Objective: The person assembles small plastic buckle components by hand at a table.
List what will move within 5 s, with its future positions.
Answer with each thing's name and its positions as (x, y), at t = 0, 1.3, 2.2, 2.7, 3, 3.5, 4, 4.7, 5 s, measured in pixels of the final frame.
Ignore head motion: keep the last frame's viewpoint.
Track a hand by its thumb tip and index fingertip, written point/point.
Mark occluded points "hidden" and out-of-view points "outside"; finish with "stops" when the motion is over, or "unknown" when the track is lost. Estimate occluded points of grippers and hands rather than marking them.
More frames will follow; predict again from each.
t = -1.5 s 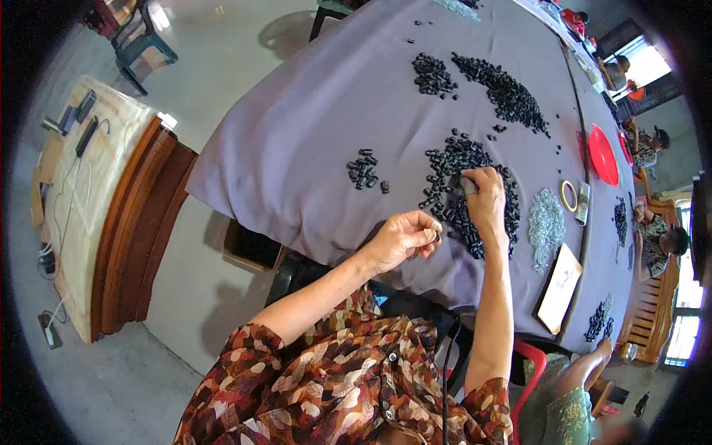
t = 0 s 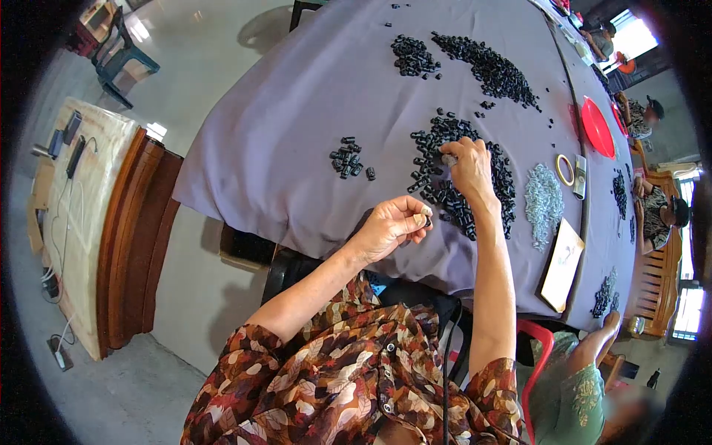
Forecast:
small black plastic buckle piece: (428, 221) (453, 238) (451, 249) stops
left hand: (423, 218)/(425, 216) (451, 234)/(453, 231) (447, 250)/(448, 247) (450, 248)/(454, 243) (446, 246)/(451, 245) (449, 250)/(448, 248) (446, 251)/(449, 249) stops
right hand: (456, 158)/(445, 150) (457, 245)/(459, 243) (447, 253)/(455, 255) (454, 253)/(461, 254) (457, 254)/(462, 255) (455, 255)/(461, 259) stops

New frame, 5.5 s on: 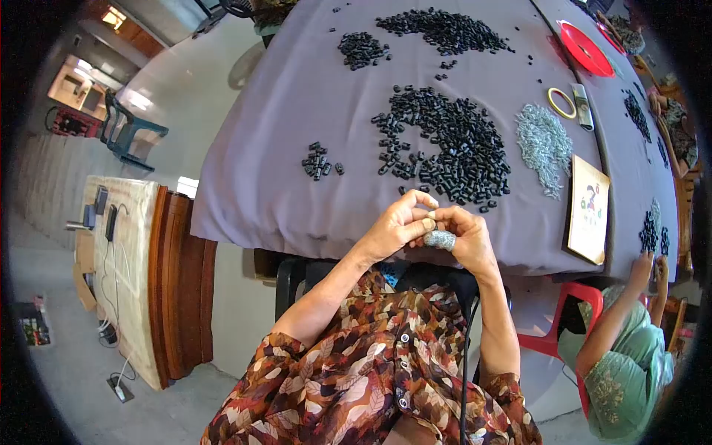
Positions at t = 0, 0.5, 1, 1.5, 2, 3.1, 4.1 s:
left hand: (433, 221)/(435, 206) (428, 221)/(432, 212) (333, 174)/(333, 168) (337, 164)/(331, 152) (324, 166)/(318, 166) (321, 180)/(314, 181) (320, 180)/(308, 187)
right hand: (427, 234)/(431, 220) (423, 233)/(428, 217) (443, 215)/(444, 204) (440, 216)/(441, 209) (436, 218)/(439, 209) (439, 221)/(441, 210) (434, 218)/(437, 209)

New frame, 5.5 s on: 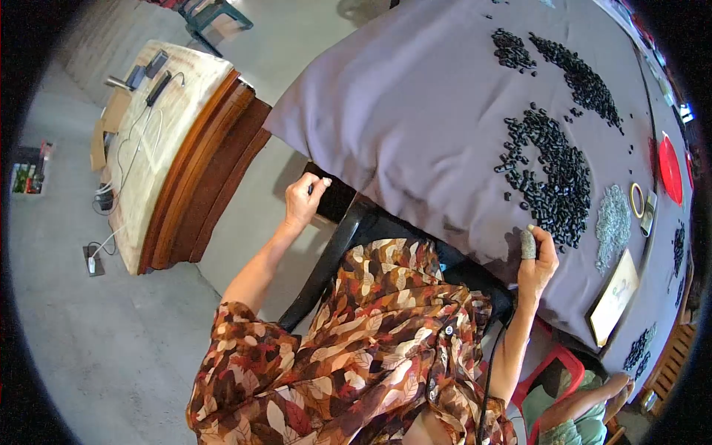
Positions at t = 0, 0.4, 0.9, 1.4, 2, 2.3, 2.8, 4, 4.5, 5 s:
left hand: (323, 181)/(316, 186) (321, 167)/(319, 163) (329, 155)/(324, 142) (330, 159)/(328, 149) (328, 158)/(329, 149) (300, 161)/(299, 154) (310, 113)/(302, 94) (547, 241)/(551, 238) (564, 262)/(566, 260) (562, 251)/(557, 256)
right hand: (528, 236)/(532, 230) (529, 236)/(532, 229) (530, 234)/(533, 229) (530, 235)/(534, 231) (529, 236)/(535, 232) (566, 259)/(572, 254) (597, 269)/(602, 267) (575, 262)/(575, 256) (564, 266)/(569, 262) (558, 266)/(568, 261)

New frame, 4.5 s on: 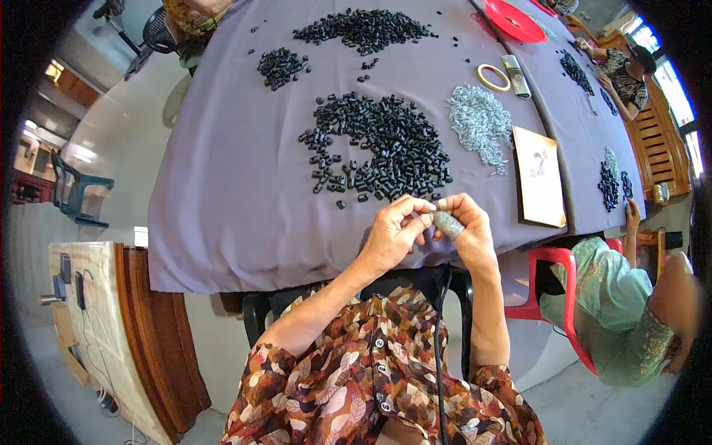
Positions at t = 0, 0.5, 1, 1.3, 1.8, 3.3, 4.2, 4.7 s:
left hand: (430, 216)/(432, 211) (425, 205)/(426, 212) (421, 202)/(423, 215) (421, 198)/(420, 221) (418, 195)/(418, 218) (406, 201)/(412, 214) (404, 211)/(412, 215) (319, 192)/(313, 186)
right hand: (437, 217)/(438, 209) (435, 218)/(440, 208) (435, 217)/(438, 206) (432, 217)/(437, 208) (454, 198)/(456, 191) (475, 179)/(476, 173) (433, 206)/(433, 201) (432, 205)/(433, 201)

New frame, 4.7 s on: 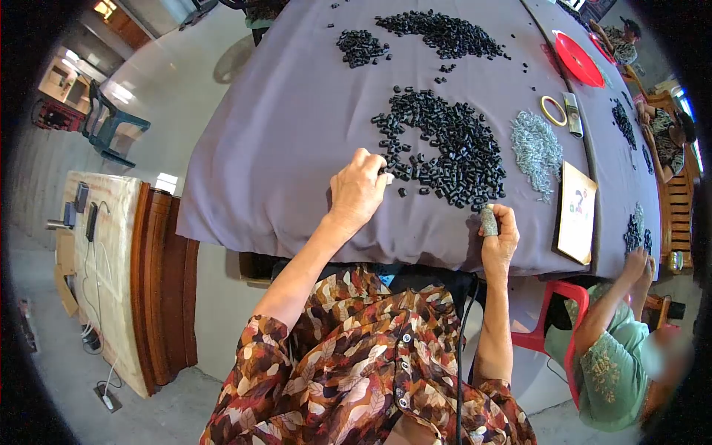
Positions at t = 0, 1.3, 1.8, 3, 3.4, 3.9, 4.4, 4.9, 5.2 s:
small black plastic buckle piece: hidden hidden hidden (434, 216) (430, 223) (416, 216) (398, 196) stops
left hand: (386, 175)/(381, 168) (408, 195)/(403, 188) (401, 194)/(408, 186) (427, 220)/(432, 210) (427, 223)/(431, 220) (415, 214)/(418, 213) (391, 195)/(394, 190) (395, 196)/(399, 192) (397, 196)/(400, 193)
right hand: (486, 214)/(488, 210) (484, 215)/(488, 213) (483, 217)/(486, 213) (445, 221)/(443, 217) (436, 226)/(439, 227) (418, 223)/(425, 223) (441, 148)/(435, 140) (414, 148)/(401, 135) (427, 146)/(420, 132)

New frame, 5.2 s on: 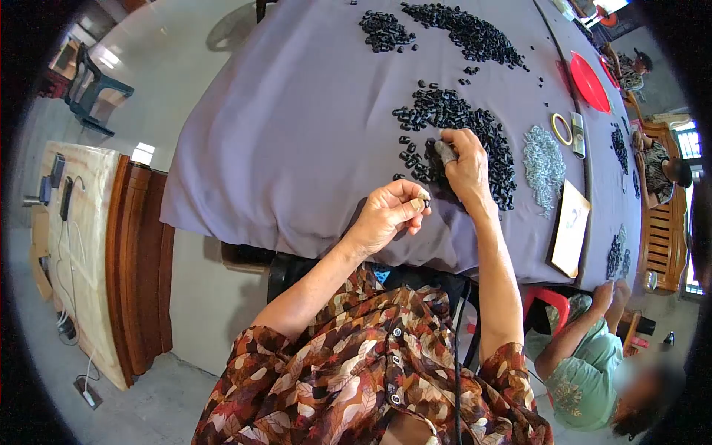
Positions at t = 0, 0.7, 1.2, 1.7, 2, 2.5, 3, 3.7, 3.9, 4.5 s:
small black plastic buckle piece: (426, 204) (428, 205) (429, 207) (438, 213) (450, 223) (447, 223) (448, 224) (447, 226) (445, 225) (444, 231)
left hand: (421, 202)/(424, 199) (422, 204)/(425, 197) (422, 207)/(426, 201) (432, 210)/(438, 207) (446, 222)/(450, 219) (443, 221)/(448, 220) (445, 221)/(449, 221) (445, 224)/(446, 224) (443, 225)/(443, 226) (443, 231)/(446, 234)
right hand: (448, 150)/(445, 135) (428, 129)/(423, 123) (470, 110)/(467, 111) (456, 220)/(455, 215) (455, 231)/(455, 225) (454, 228)/(455, 225) (454, 226)/(457, 228) (449, 226)/(452, 229) (448, 225)/(450, 229) (442, 232)/(454, 238)

